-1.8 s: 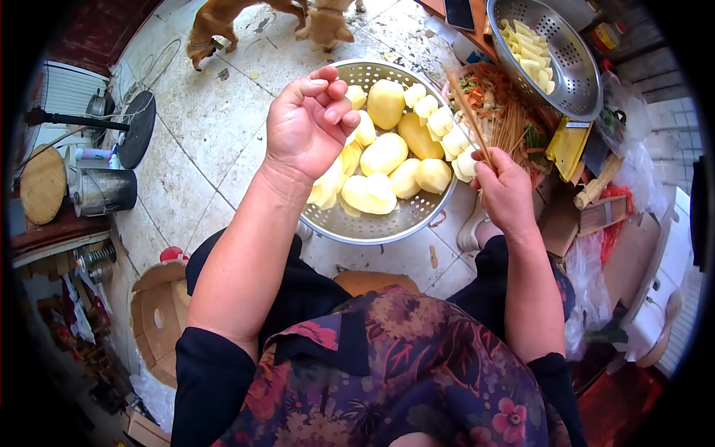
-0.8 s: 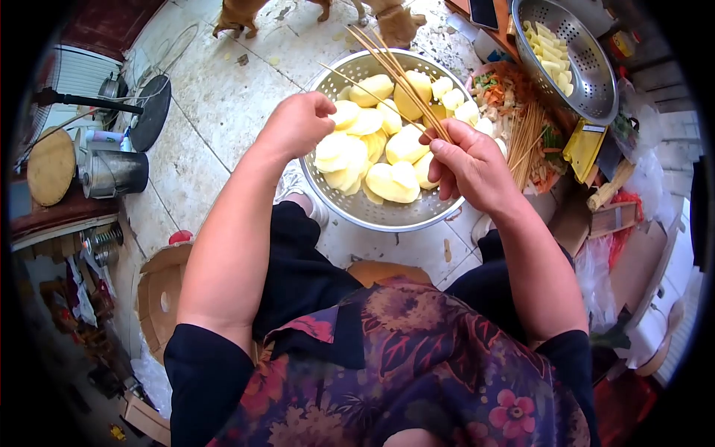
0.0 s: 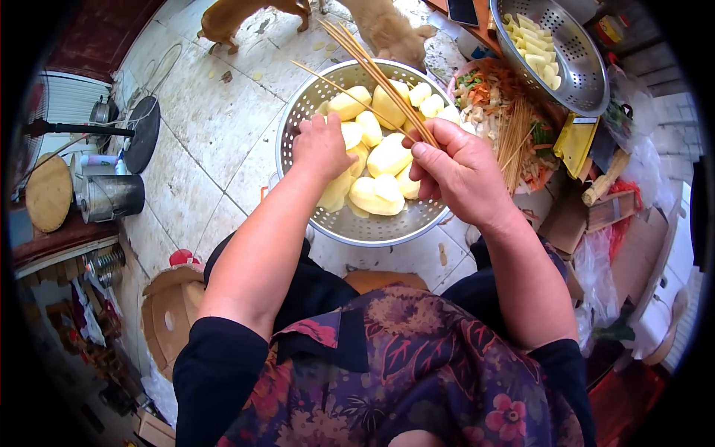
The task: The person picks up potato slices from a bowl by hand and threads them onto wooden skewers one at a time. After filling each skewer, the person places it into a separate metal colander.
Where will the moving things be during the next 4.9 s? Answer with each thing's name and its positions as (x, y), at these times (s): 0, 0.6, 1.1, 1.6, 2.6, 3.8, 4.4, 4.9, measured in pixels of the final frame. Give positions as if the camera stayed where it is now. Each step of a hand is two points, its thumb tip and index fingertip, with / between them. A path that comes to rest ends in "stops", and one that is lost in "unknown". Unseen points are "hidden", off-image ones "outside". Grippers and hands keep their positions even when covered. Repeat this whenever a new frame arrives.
bundle of wooden skewers: (385, 85) (415, 81) (441, 71) (439, 78) (399, 108) (401, 99) (426, 93) (476, 80)
wooden skewer: (355, 101) (379, 90) (403, 76) (402, 82) (372, 122) (364, 109) (379, 99) (426, 80)
stack of potato slices: (325, 113) (323, 108) (387, 125) (382, 130) stops
round potato slice: hidden hidden hidden (387, 117) (303, 75) (342, 89) (409, 136) (449, 119)
left hand: (353, 156)/(331, 122) (317, 112)/(310, 96) (383, 125)/(378, 115) (377, 122)/(374, 109) (296, 76)/(294, 65) (323, 78)/(326, 72) (396, 120)/(394, 115) (376, 112)/(359, 108)
right hand: (418, 147)/(410, 152) (443, 145)/(432, 148) (466, 140)/(454, 142) (464, 144)/(454, 148) (427, 165)/(418, 167) (416, 153)/(409, 156) (421, 151)/(413, 145) (466, 135)/(455, 136)

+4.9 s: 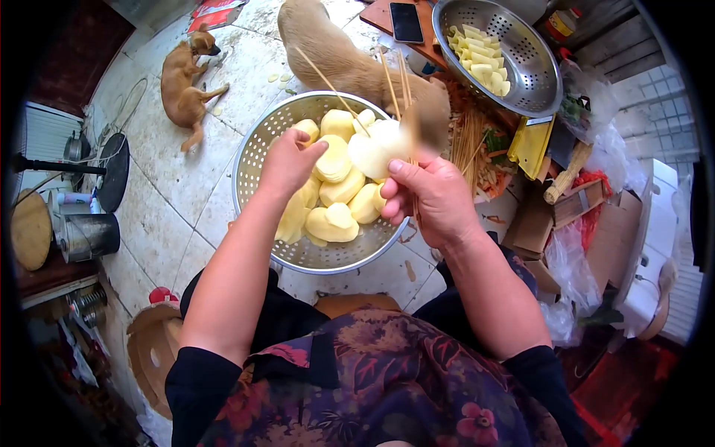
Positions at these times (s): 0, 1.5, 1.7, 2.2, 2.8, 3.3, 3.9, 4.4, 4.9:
bundle of wooden skewers: (403, 106) (369, 157) (370, 153) (367, 152) (376, 149) (404, 148) (398, 137) (363, 149) (372, 148)
wooden skewer: (353, 114) (300, 163) (301, 161) (306, 166) (315, 137) (344, 126) (349, 151) (305, 167) (314, 163)
round potato slice: (379, 149) (348, 192) (350, 190) (350, 192) (354, 179) (378, 163) (383, 180) (353, 200) (360, 196)
round potato slice: (332, 152) (224, 113) (227, 112) (248, 122) (327, 152) (349, 136) (351, 149) (317, 174) (324, 170)
round potato slice: hidden hidden hidden hidden hidden hidden (308, 123) (233, 116) (247, 114)
left hand: (321, 144)/(305, 142) (218, 115)/(217, 107) (223, 117)/(217, 109) (226, 117)/(227, 112) (311, 136)/(317, 134) (311, 131)/(307, 130) (297, 119)/(292, 117) (224, 118)/(225, 106) (233, 117)/(231, 107)
right hand: (395, 162)/(387, 164) (366, 201)/(357, 198) (367, 201)/(359, 197) (367, 204)/(362, 202) (369, 192)/(361, 190) (394, 175)/(384, 173) (399, 188)/(390, 188) (369, 209)/(363, 207) (375, 205)/(370, 202)

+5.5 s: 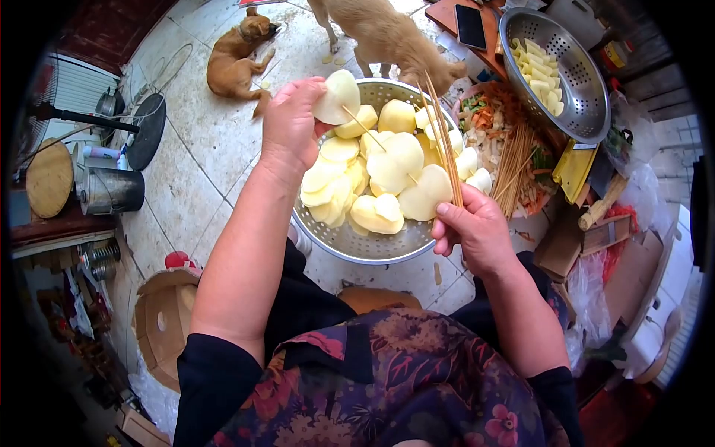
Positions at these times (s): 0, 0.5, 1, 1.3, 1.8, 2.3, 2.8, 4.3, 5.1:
bundle of wooden skewers: (445, 145) (456, 137) (445, 142) (444, 141) (430, 150) (430, 145) (436, 143) (491, 144) (485, 155)
wooden skewer: (388, 154) (406, 140) (390, 144) (387, 145) (378, 167) (373, 155) (381, 152) (449, 143) (449, 153)
round potato slice: (426, 192) (436, 178) (427, 183) (426, 183) (418, 195) (415, 192) (420, 191) (474, 182) (473, 186)
round potato slice: (395, 162) (413, 145) (398, 153) (396, 153) (386, 167) (383, 162) (390, 163) (456, 153) (458, 162)
round potato slice: (336, 97) (384, 113) (369, 125) (367, 126) (358, 142) (351, 136) (358, 132) (436, 124) (441, 137)
round potato slice: hidden hidden hidden (334, 156) (326, 120) (299, 93) (321, 98) (419, 103) (427, 117)
left hand: (317, 85)/(320, 80) (343, 104)/(343, 103) (316, 191)/(323, 165) (323, 173)/(323, 159) (316, 115)/(318, 111) (285, 88)/(290, 80) (300, 86)/(310, 80) (356, 105)/(351, 99) (426, 154)/(412, 158)
right hand: (441, 204)/(433, 199) (450, 190)/(440, 189) (444, 194)/(433, 190) (442, 195)/(431, 190) (433, 204)/(424, 202) (432, 204)/(422, 202) (435, 200)/(426, 196) (486, 193)/(478, 188) (482, 195)/(475, 192)

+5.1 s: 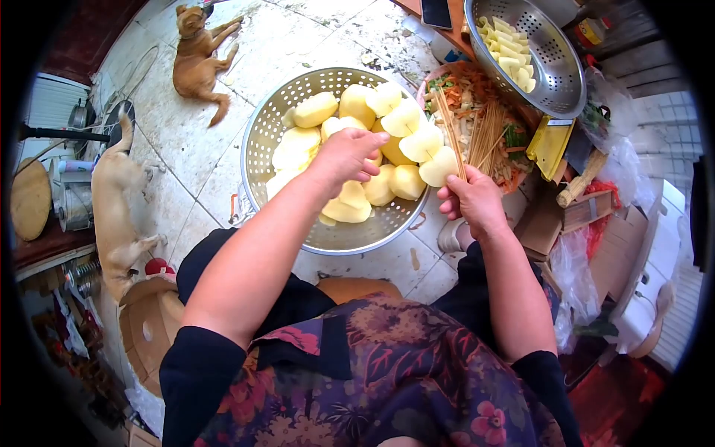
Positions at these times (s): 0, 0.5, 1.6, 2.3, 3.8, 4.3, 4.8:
bundle of wooden skewers: (451, 134) (452, 137) (421, 125) (394, 128) (376, 143) (370, 150) (370, 149)
wooden skewer: (413, 134) (414, 133) (379, 140) stops
round potato slice: (440, 167) (440, 168) (407, 169) stops
round potato slice: (422, 143) (422, 143) (387, 148) stops
round potato slice: (402, 118) (402, 118) (367, 129) stops
round potato slice: (384, 98) (390, 98) (349, 112) stops
round potato slice: hidden hidden hidden hidden (351, 188) (356, 181) (317, 123)
left hand: (386, 136)/(374, 142) (397, 130)/(388, 137) (372, 137)/(369, 144) (355, 146)/(352, 141) (345, 190)/(341, 177) (337, 167)/(332, 166) (307, 125)/(311, 112)
right hand: (450, 176)/(443, 173) (462, 181)/(456, 178) (444, 177)/(441, 170) (425, 184)/(423, 176) (413, 196)/(410, 188) (406, 200)/(408, 196) (398, 201)/(386, 201)

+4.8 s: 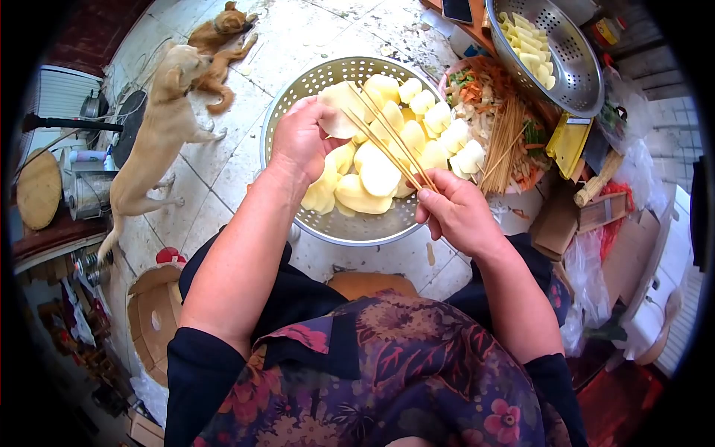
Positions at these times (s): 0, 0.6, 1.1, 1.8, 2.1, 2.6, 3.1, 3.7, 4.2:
bundle of wooden skewers: (395, 137) (417, 135) (416, 131) (422, 128) (422, 125) (424, 120) (436, 117) (417, 122) (416, 126)
wooden skewer: (385, 154) (387, 155) (385, 148) (386, 143) (380, 133) (386, 116) (393, 121) (369, 136) (366, 137)
round potato slice: (341, 111) (332, 101) (353, 114) (382, 141) (369, 120) (415, 164) (424, 163) (411, 176) (412, 178)
round potato slice: hidden hidden hidden hidden hidden hidden (379, 171) (308, 85) (292, 76)
left hand: (331, 112)/(334, 99) (320, 102)/(324, 91) (341, 106)/(344, 101) (373, 115)/(381, 118) (357, 98)/(365, 98) (408, 139)/(416, 143) (378, 174)/(362, 160) (299, 79)/(299, 71) (284, 71)/(284, 63)
right hand: (423, 191)/(411, 191) (425, 197)/(426, 196) (426, 191)/(424, 187) (425, 188)/(422, 185) (424, 181)/(421, 182) (425, 177)/(419, 170) (436, 174)/(429, 172) (423, 186)/(417, 186) (425, 187)/(417, 184)

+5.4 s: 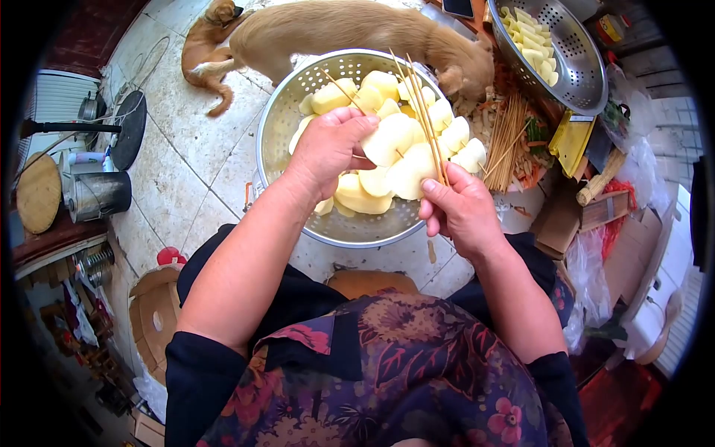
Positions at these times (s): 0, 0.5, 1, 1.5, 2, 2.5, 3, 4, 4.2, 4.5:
bundle of wooden skewers: (425, 118) (436, 117) (417, 128) (418, 127) (421, 126) (419, 129) (434, 123) (414, 132) stops
wooden skewer: (379, 130) (386, 123) (369, 144) (365, 144) (371, 140) (369, 146) (383, 136) (362, 153) (358, 151) (355, 151)
round potato slice: (414, 171) (424, 168) (409, 182) (410, 184) (414, 181) (412, 186) (418, 173) (404, 187) stops
round potato slice: (388, 140) (396, 136) (380, 157) (378, 157) (382, 155) (379, 159) (393, 144) (373, 162) stops
round potato slice: hidden (379, 177) (321, 100) (286, 83) (316, 94) (320, 100) (366, 117) (343, 135) stops
round potato slice: hidden hidden hidden hidden hidden hidden hidden (314, 168) (300, 109) (283, 94)
left hand: (375, 116)/(379, 124) (377, 169)/(360, 158) (308, 100)/(308, 89) (275, 84)/(281, 71) (300, 85)/(309, 77) (305, 84)/(315, 82) (329, 114)/(322, 114) (308, 161)/(299, 152) (300, 103)/(295, 103) (272, 89)/(274, 82)
right hand: (427, 180)/(419, 178) (435, 178)/(427, 174) (423, 190)/(416, 190) (422, 192)/(416, 189) (426, 188)/(418, 185) (423, 194)/(415, 190) (431, 185)/(422, 178) (417, 193)/(411, 192) stops

